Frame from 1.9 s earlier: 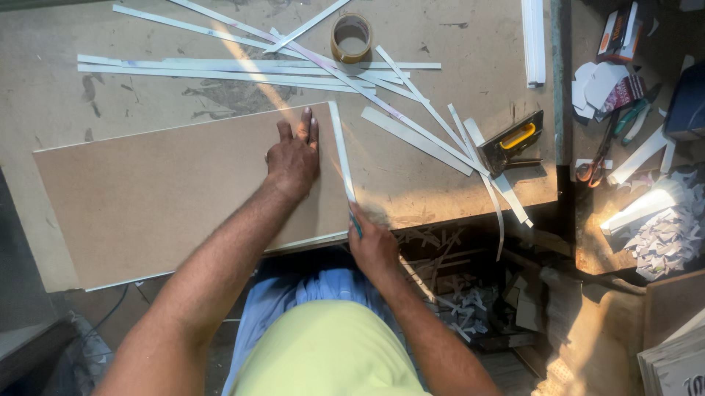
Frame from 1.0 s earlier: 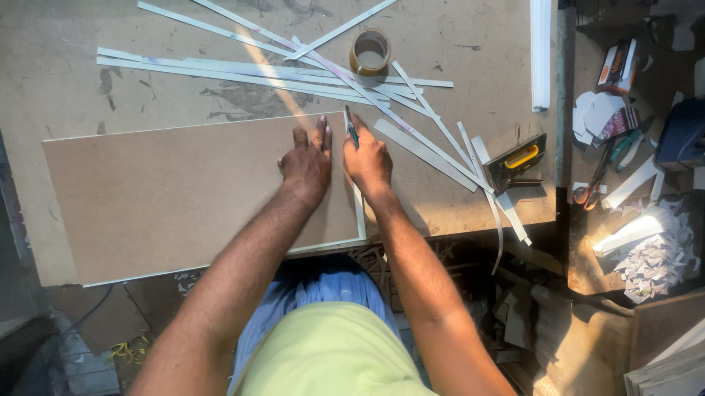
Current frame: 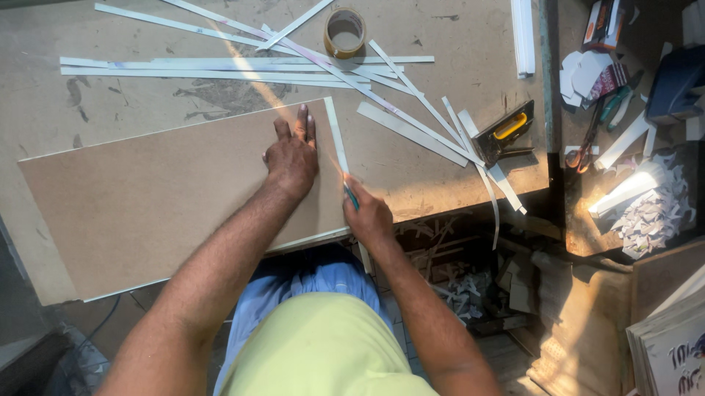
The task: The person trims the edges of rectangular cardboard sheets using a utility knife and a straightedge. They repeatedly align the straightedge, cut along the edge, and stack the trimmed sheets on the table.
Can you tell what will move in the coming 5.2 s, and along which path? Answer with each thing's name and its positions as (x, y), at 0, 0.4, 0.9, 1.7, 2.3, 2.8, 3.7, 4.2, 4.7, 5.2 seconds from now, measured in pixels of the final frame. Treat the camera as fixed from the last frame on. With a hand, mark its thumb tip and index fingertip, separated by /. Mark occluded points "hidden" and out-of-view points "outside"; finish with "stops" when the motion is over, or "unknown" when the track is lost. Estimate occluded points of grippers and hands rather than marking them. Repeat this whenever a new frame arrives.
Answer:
brown rectangular board: (182, 198) (188, 198) (188, 195) (176, 193) (185, 190) (207, 192) (184, 212) (208, 193) (209, 190) (204, 187)
teal and red utility knife: (350, 197) (372, 283) (329, 119) (344, 213) (399, 177) (378, 191) stops
stack of purple calligraphy prints: (336, 143) (336, 143) (336, 143) hidden hidden (136, 146) (81, 278) (133, 235) (124, 217) (129, 153)
left hand: (300, 156)/(308, 118) (298, 159)/(313, 109) (295, 158)/(314, 112) (300, 157)/(312, 107) (302, 185)/(285, 128) (106, 208)/(57, 207) (56, 218)/(33, 200) (77, 211)/(60, 219) (73, 221)/(57, 205) (93, 214)/(78, 194)
right hand: (346, 196)/(347, 174) (369, 280)/(369, 256) (337, 116)/(342, 91) (353, 205)/(354, 182) (404, 169)/(431, 153) (339, 162)/(368, 142) (375, 185)/(383, 182) (378, 184)/(386, 186) (371, 197)/(377, 183) (337, 215)/(342, 204)

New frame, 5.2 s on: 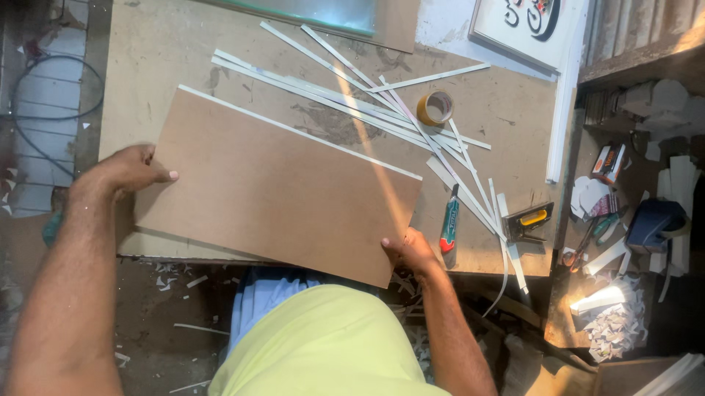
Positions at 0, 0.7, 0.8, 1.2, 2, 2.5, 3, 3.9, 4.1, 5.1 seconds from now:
brown rectangular board: (281, 187) (261, 190) (263, 200) (273, 214) (277, 205) (282, 207) (282, 208) (271, 196) (279, 197) (283, 199)
teal and red utility knife: (449, 222) (449, 222) (449, 222) (449, 222) (449, 222) (449, 222) (449, 222) (456, 199) (419, 204) (388, 172)
stack of purple calligraphy prints: (297, 132) (333, 149) (343, 158) (362, 175) (360, 177) (366, 176) (366, 179) (325, 157) (333, 175) (303, 150)
left hand: (176, 180)/(162, 160) (344, 272)/(316, 272) (354, 275)/(333, 272) (346, 290)/(322, 283) (367, 295)/(331, 297) (367, 296)/(334, 297) (367, 294)/(334, 296) (306, 273)/(288, 279) (235, 231)/(210, 244) (260, 169)/(208, 158)
right hand: (384, 244)/(386, 237) (368, 236)/(365, 232) (368, 237)/(367, 232) (407, 228)/(403, 210) (411, 211)/(404, 201) (412, 214)/(404, 204) (406, 211)/(403, 205) (443, 196)/(433, 187) (399, 200)/(409, 190) (382, 181)/(383, 173)

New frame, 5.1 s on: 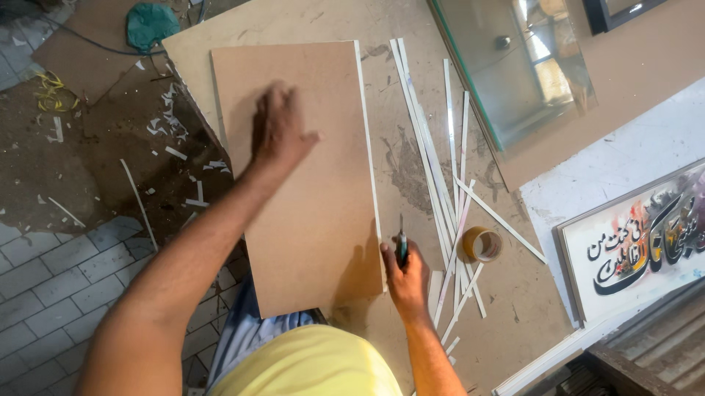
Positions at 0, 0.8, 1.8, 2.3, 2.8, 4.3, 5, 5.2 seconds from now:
brown rectangular board: (302, 176) (293, 183) (293, 180) (288, 170) (289, 174) (297, 169) (289, 167) (288, 164)
teal and red utility knife: (402, 247) (363, 64) (374, 169) (393, 307) (412, 312) (361, 78) (398, 329) (417, 296)
left hand: (314, 138)/(291, 89) (321, 160)/(330, 125) (328, 174)/(336, 122) (326, 182)/(331, 117) (337, 191)/(333, 117) (313, 148)/(331, 104) (341, 182)/(335, 112) (342, 178)/(337, 111)
right hand: (384, 249)/(390, 245) (358, 74)/(362, 47) (369, 176)/(371, 146) (388, 306)/(388, 276) (406, 316)/(405, 284) (358, 81)/(358, 59) (395, 332)/(394, 302) (412, 301)/(417, 270)

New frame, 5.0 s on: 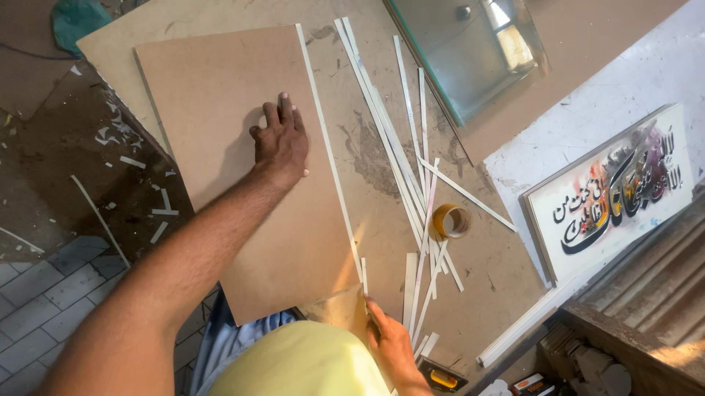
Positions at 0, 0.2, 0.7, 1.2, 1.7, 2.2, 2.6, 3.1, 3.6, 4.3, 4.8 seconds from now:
brown rectangular board: (245, 171) (243, 169) (262, 181) (258, 181) (242, 162) (232, 153) (220, 150) (239, 144) (257, 160) (260, 137) (217, 120)
teal and red utility knife: (373, 324) (387, 293) (323, 51) (309, 48) (337, 192) (368, 309) (374, 274) (401, 276) (427, 294) stops
stack of purple calligraphy prints: (329, 154) (329, 154) (329, 154) (329, 154) (329, 154) (329, 154) hidden hidden hidden (348, 256) (448, 250)
left hand: (302, 181)/(288, 109) (303, 178)/(290, 107) (291, 153)/(295, 113) (279, 161)/(293, 113) (288, 159)/(286, 99) (291, 165)/(268, 111) (266, 273)/(247, 242) (220, 251)/(175, 235) (236, 281)/(247, 286) (267, 285)/(274, 283) (198, 282)/(219, 269)
right hand: (372, 327)/(368, 298) (385, 297)/(387, 266) (314, 50)/(320, 16) (304, 46)/(303, 26) (336, 197)/(332, 167) (366, 316)/(363, 289) (371, 282)/(377, 261) (396, 282)/(412, 265) (367, 291)/(339, 273) (382, 250)/(348, 246) (486, 319)/(491, 306)

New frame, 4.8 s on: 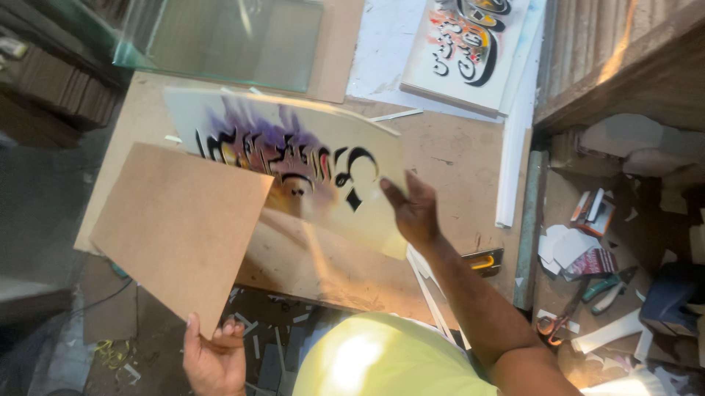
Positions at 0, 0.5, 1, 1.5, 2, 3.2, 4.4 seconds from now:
brown rectangular board: (182, 231) (185, 223) (190, 205) (234, 152) stops
stack of purple calligraphy prints: (292, 165) (524, 51) (480, 65) stops
bunch of long white paper strips: (284, 151) (284, 151) (284, 151) (304, 158) (321, 172) outside hidden
bunch of short white paper strips: (430, 288) (430, 288) (398, 225) (385, 228) (401, 212) outside hidden
left hand: (188, 317)/(203, 304) (233, 305)/(241, 309) (288, 238)/(267, 205) (323, 185)/(340, 151) (331, 166)/(333, 166) outside (389, 301)/(396, 269)
right hand: (384, 184)/(382, 173) (541, 86)/(546, 89) (399, 263)/(420, 241) (397, 270)/(411, 264) (400, 263)/(409, 262) outside outside

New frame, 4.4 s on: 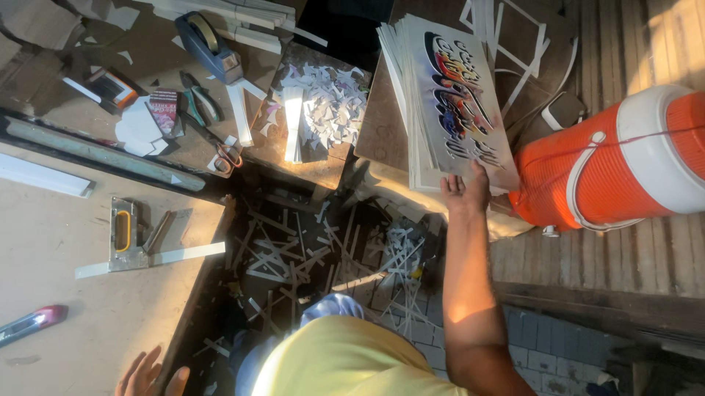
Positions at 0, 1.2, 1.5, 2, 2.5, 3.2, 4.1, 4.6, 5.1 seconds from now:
stack of orange and blue calligraphy prints: (460, 99) (478, 83) (491, 54) (110, 361) outside outside outside outside outside
right hand: (474, 162)/(465, 170) (502, 137)/(495, 139) (484, 88)/(481, 88) (330, 264)/(345, 243) outside outside outside outside outside

